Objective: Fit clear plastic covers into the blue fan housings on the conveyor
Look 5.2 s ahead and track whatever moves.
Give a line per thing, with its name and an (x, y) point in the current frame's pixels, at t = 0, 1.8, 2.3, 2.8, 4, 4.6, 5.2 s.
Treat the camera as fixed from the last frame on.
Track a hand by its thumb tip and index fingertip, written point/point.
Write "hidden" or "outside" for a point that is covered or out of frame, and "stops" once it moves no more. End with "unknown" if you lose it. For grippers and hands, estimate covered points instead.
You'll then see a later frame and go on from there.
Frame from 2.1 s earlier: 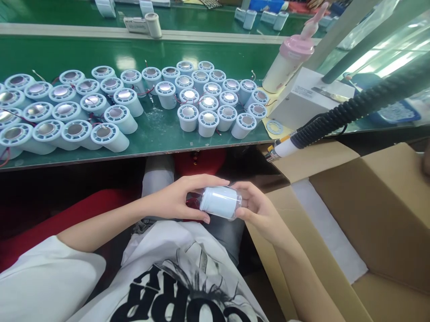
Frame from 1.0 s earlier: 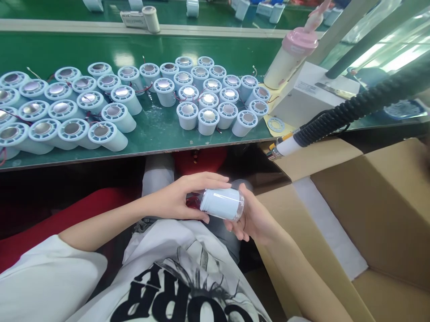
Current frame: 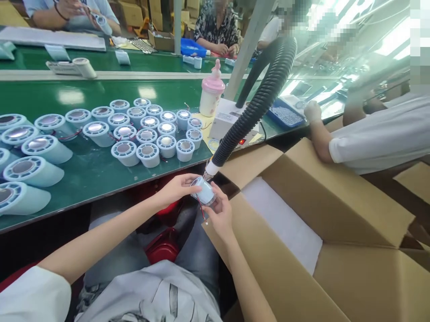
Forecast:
light blue fan housing: (203, 191) (186, 96) stops
clear plastic cover: (205, 192) (186, 98) stops
light blue fan housing: (125, 153) (125, 153) (119, 161) (122, 217) (167, 231) (172, 229) (171, 235)
clear plastic cover: hidden hidden hidden (261, 214) (176, 233) (178, 230) (176, 236)
left hand: (203, 188)/(205, 178) (119, 101)/(113, 100) (127, 169)/(117, 157) (115, 199)/(135, 205) (167, 250)/(180, 216) (167, 248)/(177, 209) (163, 260)/(178, 213)

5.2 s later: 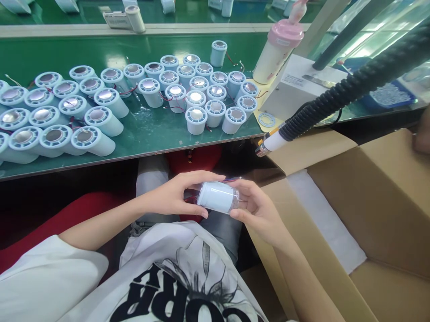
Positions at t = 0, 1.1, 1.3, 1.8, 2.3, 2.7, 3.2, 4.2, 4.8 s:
light blue fan housing: (216, 197) (217, 200) (219, 199) (230, 179) (242, 162) (233, 173) (238, 172) (234, 198) (230, 203)
clear plastic cover: (222, 199) (224, 202) (224, 201) (236, 182) (248, 165) (241, 175) (247, 175) (243, 201) (236, 206)
left hand: (209, 216)/(225, 178) (207, 221)/(227, 181) (208, 222)/(227, 181) (226, 191)/(238, 159) (248, 163)/(256, 149) (234, 182)/(245, 159) (240, 182)/(249, 162) (226, 218)/(254, 184) (222, 220)/(238, 181)
right hand: (230, 210)/(230, 187) (238, 187)/(227, 195) (237, 181)/(222, 197) (239, 173)/(224, 183) (249, 162)/(238, 167) (245, 166)/(230, 177) (250, 167)/(239, 179) (246, 184)/(236, 211) (243, 223)/(241, 191)

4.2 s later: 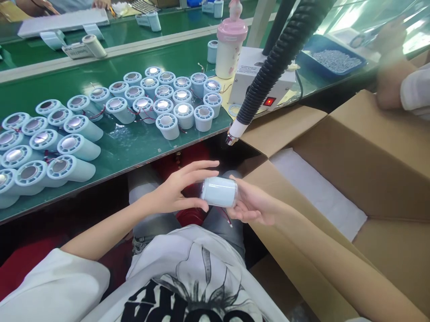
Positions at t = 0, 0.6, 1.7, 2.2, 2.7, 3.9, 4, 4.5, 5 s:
light blue fan housing: (219, 192) (210, 198) (210, 208) (199, 199) (159, 204) outside outside outside outside
clear plastic cover: (222, 192) (214, 198) (213, 209) (202, 201) (164, 209) (48, 290) outside outside outside
left hand: (207, 213)/(222, 174) (202, 216)/(213, 175) (195, 226)/(211, 181) (198, 208)/(200, 177) (153, 200)/(159, 196) outside outside outside outside
right hand: (227, 176)/(218, 204) (222, 212)/(215, 183) (219, 226)/(217, 199) (196, 215)/(205, 183) (156, 214)/(162, 194) (57, 293)/(22, 284) (15, 317)/outside outside outside

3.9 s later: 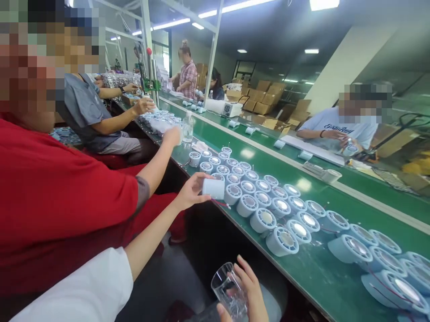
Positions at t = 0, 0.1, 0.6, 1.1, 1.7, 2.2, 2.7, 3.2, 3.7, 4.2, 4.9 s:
light blue fan housing: (214, 188) (213, 178) (210, 178) (203, 176) (204, 175) (213, 153) hidden hidden hidden hidden hidden
clear plastic cover: (229, 288) (224, 264) (196, 206) (194, 208) (200, 216) (259, 289) outside outside outside outside outside
light blue fan housing: (282, 241) (282, 241) (282, 241) (282, 241) (282, 241) (282, 241) (290, 235) (285, 273) (272, 249) (286, 297) outside
light blue fan housing: (263, 221) (263, 221) (263, 221) (263, 221) (263, 221) (263, 221) (263, 221) (253, 227) (235, 200) stops
left hand: (211, 201)/(208, 180) (212, 188)/(207, 171) (208, 183)/(206, 171) (201, 181)/(200, 169) (203, 179)/(198, 168) (212, 163)/(208, 162) (317, 263)/(297, 237) (307, 267)/(298, 269) (304, 258)/(296, 264) (299, 305)/(330, 297) outside
right hand: (223, 292)/(231, 260) (218, 278)/(221, 244) (194, 215)/(192, 199) (190, 220)/(188, 198) (194, 230)/(194, 203) (272, 302)/(259, 263) outside outside outside outside/(313, 317) outside

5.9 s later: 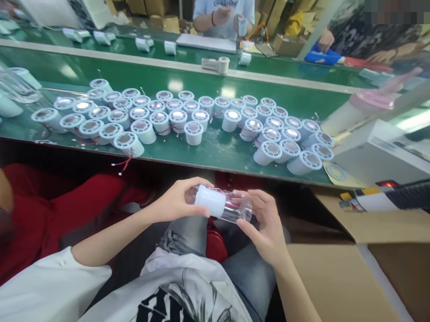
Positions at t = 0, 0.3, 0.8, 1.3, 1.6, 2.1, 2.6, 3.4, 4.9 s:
clear plastic cover: (235, 207) (192, 186) (131, 183) (138, 198) (140, 200) (143, 201) (169, 195) (199, 202) (255, 233)
light blue fan housing: (210, 201) (158, 180) (34, 141) (18, 123) (25, 123) (50, 117) (97, 104) stops
light blue fan housing: (128, 144) (128, 144) (128, 144) (128, 144) (128, 144) (128, 144) (128, 144) (170, 193) (247, 229)
left hand: (209, 217)/(213, 190) (154, 188)/(163, 165) (53, 151)/(22, 142) (33, 132)/(8, 137) (42, 132)/(10, 138) (69, 123)/(46, 114) (90, 124)/(87, 119) (170, 172)/(177, 185) (245, 253)/(258, 211)
right hand: (237, 218)/(247, 194) (195, 194)/(198, 173) (133, 185)/(134, 164) (141, 201)/(140, 185) (144, 203)/(143, 188) (147, 203)/(144, 190) (172, 199)/(171, 188) (203, 211)/(193, 192) (257, 253)/(260, 219)

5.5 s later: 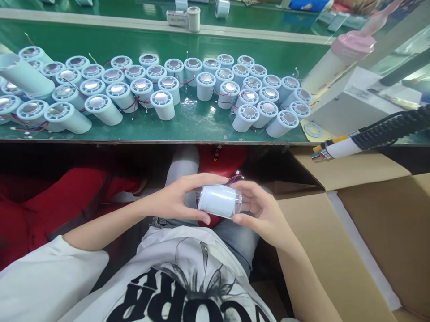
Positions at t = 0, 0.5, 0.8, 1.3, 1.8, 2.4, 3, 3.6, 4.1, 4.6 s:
clear plastic cover: (224, 202) (221, 205) (220, 202) (286, 173) (290, 162) (284, 201) (278, 207) (277, 210) (273, 212) (272, 214)
light blue fan housing: (217, 200) (216, 203) (215, 200) (282, 170) (284, 158) (271, 197) (266, 204) (268, 208) (265, 210) (265, 212)
left hand: (210, 224)/(227, 181) (206, 226)/(227, 184) (206, 222)/(223, 176) (295, 170)/(294, 157) (301, 157)/(298, 146) (259, 218)/(295, 179) (260, 222)/(285, 189) (256, 225)/(281, 185) (249, 227)/(278, 190) (257, 229)/(270, 193)
right hand: (231, 216)/(231, 189) (233, 201)/(228, 196) (234, 190)/(225, 195) (294, 172)/(276, 172) (296, 161)/(281, 160) (309, 193)/(284, 197) (308, 199)/(263, 207) (284, 234)/(285, 199) (280, 236)/(281, 191) (274, 238)/(290, 200)

